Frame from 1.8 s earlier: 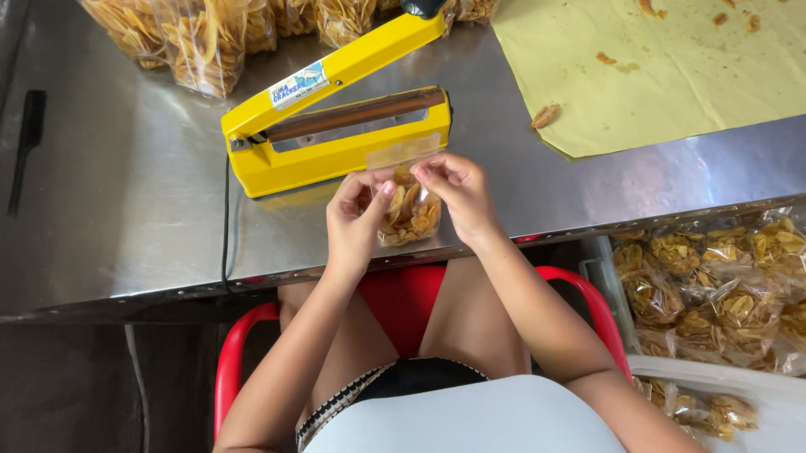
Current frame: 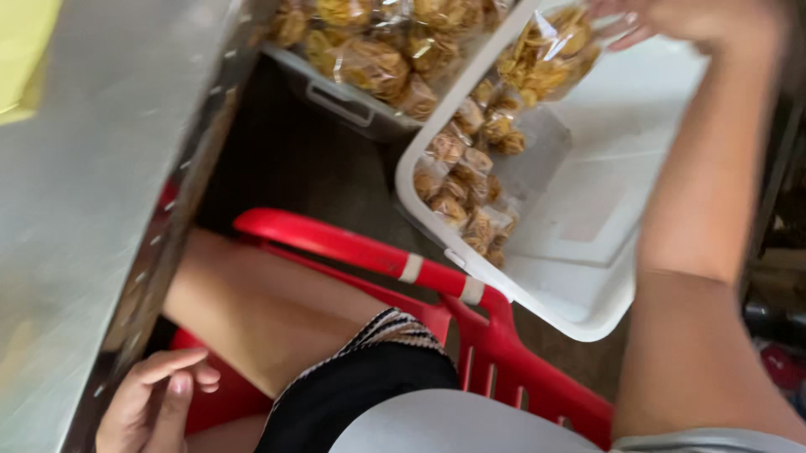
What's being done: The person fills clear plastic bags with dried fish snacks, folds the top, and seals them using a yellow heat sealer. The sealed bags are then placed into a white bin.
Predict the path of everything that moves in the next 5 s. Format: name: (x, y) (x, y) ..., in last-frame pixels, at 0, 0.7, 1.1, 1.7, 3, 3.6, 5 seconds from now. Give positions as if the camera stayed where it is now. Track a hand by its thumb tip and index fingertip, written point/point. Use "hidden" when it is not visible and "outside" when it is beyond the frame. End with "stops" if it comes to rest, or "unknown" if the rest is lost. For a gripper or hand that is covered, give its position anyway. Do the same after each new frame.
clear bag of dried snacks: hidden (549, 97) (502, 80) hidden hidden hidden hidden
left hand: (184, 377)/(194, 359) (237, 373)/(262, 371) (223, 399)/(225, 376) (217, 408)/(215, 393) outside outside outside

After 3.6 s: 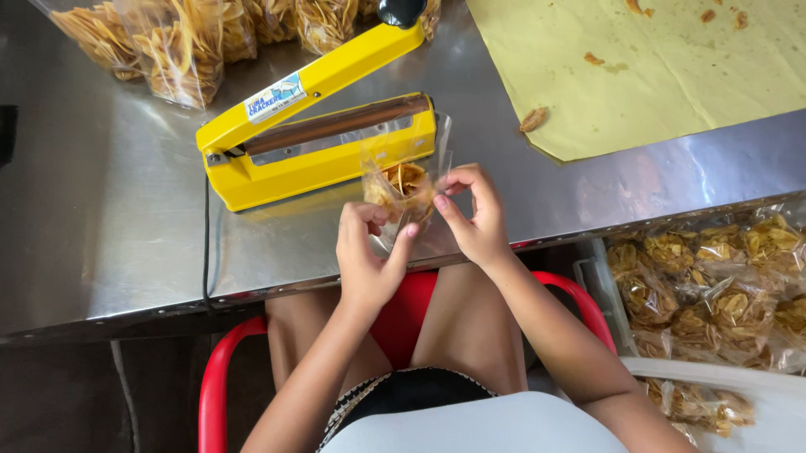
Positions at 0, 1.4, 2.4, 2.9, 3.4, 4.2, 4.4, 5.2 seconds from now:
clear bag of dried snacks: (403, 189) (375, 189) (381, 188) (383, 174) (390, 184) (404, 188) (412, 197) (410, 212)
left hand: (412, 226)/(383, 217) (363, 208)/(340, 206) (434, 231)/(407, 233) (388, 208)/(385, 209) (378, 213)/(358, 203) (388, 199)/(367, 201) (391, 211)/(376, 216) (398, 206)/(387, 204)
right hand: (439, 197)/(447, 185) (407, 191)/(410, 181) (418, 170)/(416, 162) (400, 206)/(402, 202) (401, 225)/(417, 200) (426, 207)/(434, 200) (440, 199)/(443, 197) (438, 196)/(443, 192)

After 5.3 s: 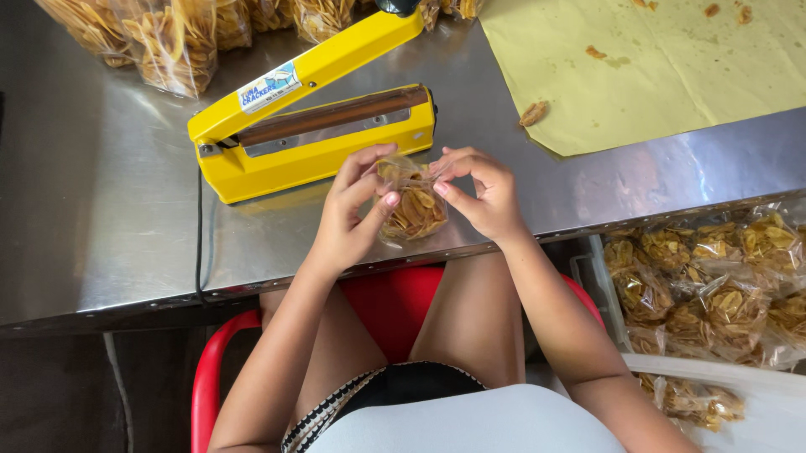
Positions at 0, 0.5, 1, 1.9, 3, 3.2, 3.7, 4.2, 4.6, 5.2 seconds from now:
clear bag of dried snacks: (409, 205) (420, 199) (407, 202) (401, 199) (401, 199) (395, 193) (396, 181) (400, 189) stops
left hand: (396, 197)/(387, 196) (384, 190)/(384, 173) (380, 203)/(368, 201) (414, 252)/(398, 249) (407, 253)/(370, 243) (415, 224)/(378, 217) (399, 196)/(375, 192) (389, 190)/(377, 187) (385, 192)/(378, 188) (377, 147)/(360, 140)
right hand: (439, 184)/(444, 181) (418, 241)/(442, 233) (422, 225)/(459, 211) (407, 225)/(434, 203) (471, 204)/(495, 170) (428, 212)/(438, 184) (425, 177)/(433, 175) (421, 170)/(426, 168) (435, 175)/(440, 171) (429, 171)/(434, 168)

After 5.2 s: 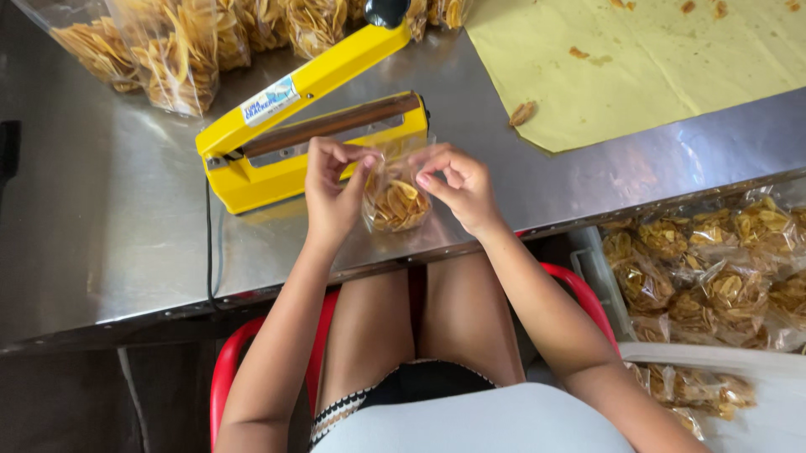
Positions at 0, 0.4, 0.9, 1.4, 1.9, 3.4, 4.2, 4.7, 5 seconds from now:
clear bag of dried snacks: (397, 196) (402, 192) (411, 188) (410, 199) (400, 195) (395, 193) (398, 201) (395, 204) (402, 201)
left hand: (370, 161)/(353, 156) (397, 200)/(374, 199) (409, 211)/(388, 206) (372, 203)/(364, 193) (380, 207)/(374, 202) (393, 193)/(384, 181) (378, 183)/(371, 183) (404, 160)/(391, 130) (326, 124)/(275, 87)
right hand: (421, 180)/(425, 178) (425, 180)/(427, 178) (430, 175)/(432, 174) (434, 184)/(435, 184) (418, 190)/(416, 187) (425, 182)/(426, 174) (426, 174)/(431, 169) (418, 179)/(435, 168) (431, 181)/(449, 160)

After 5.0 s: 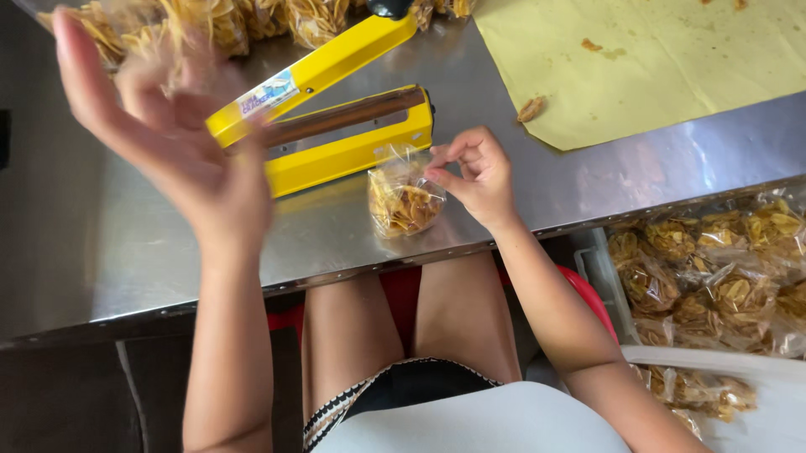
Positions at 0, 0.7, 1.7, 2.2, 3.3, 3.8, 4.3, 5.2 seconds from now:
clear bag of dried snacks: (404, 199) (407, 194) (411, 194) (411, 200) (412, 181) (413, 240) (389, 164) (389, 172)
left hand: (321, 122)/(267, 83) (402, 202)/(365, 179) (395, 191)/(362, 156) (390, 174)/(388, 146) (373, 160)/(383, 155) (357, 186)/(369, 166) (357, 115)/(342, 103) (347, 109)/(337, 109)
right hand: (434, 176)/(453, 154) (433, 190)/(440, 174) (438, 176)/(450, 135) (441, 158)/(449, 145) (466, 136)/(476, 137) (431, 140)/(443, 142) (378, 86)/(372, 76) (379, 94)/(365, 92)

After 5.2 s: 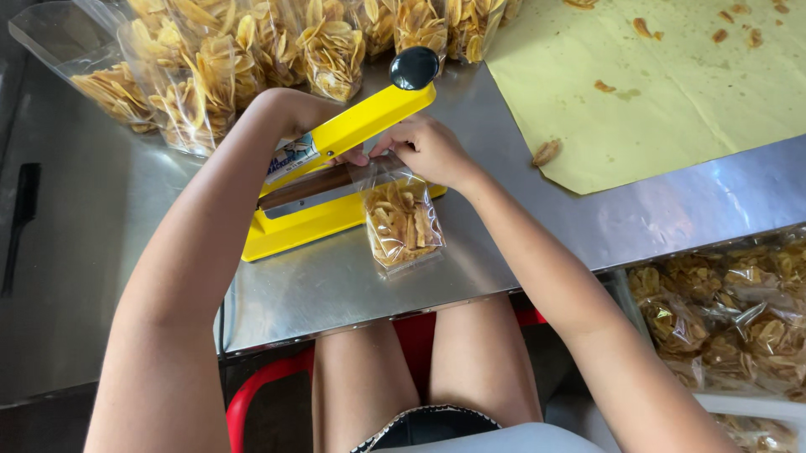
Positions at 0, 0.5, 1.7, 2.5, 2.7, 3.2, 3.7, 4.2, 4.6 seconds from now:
clear bag of dried snacks: (402, 223) (386, 225) (388, 237) (386, 224) (384, 216) (386, 245) (392, 222) stops
yellow heat sealer: (330, 186) (330, 186) (333, 207) (327, 206) (327, 197) (323, 221) (334, 195) (332, 202) (338, 195)
left hand: (361, 163)/(351, 161) (354, 147)/(368, 139) (343, 175)/(375, 166) (348, 250)/(333, 242) (380, 260)/(340, 226) (402, 289)/(347, 247) (406, 263)/(354, 221) (407, 268)/(353, 223) (409, 266)/(341, 227)
right hand: (393, 150)/(380, 148) (384, 149)/(380, 120) (346, 135)/(370, 120) (363, 121)/(380, 140) (361, 111)/(379, 130) (370, 115)/(386, 136) (363, 63)/(379, 73) (379, 83)/(391, 99) (375, 48)/(363, 79)

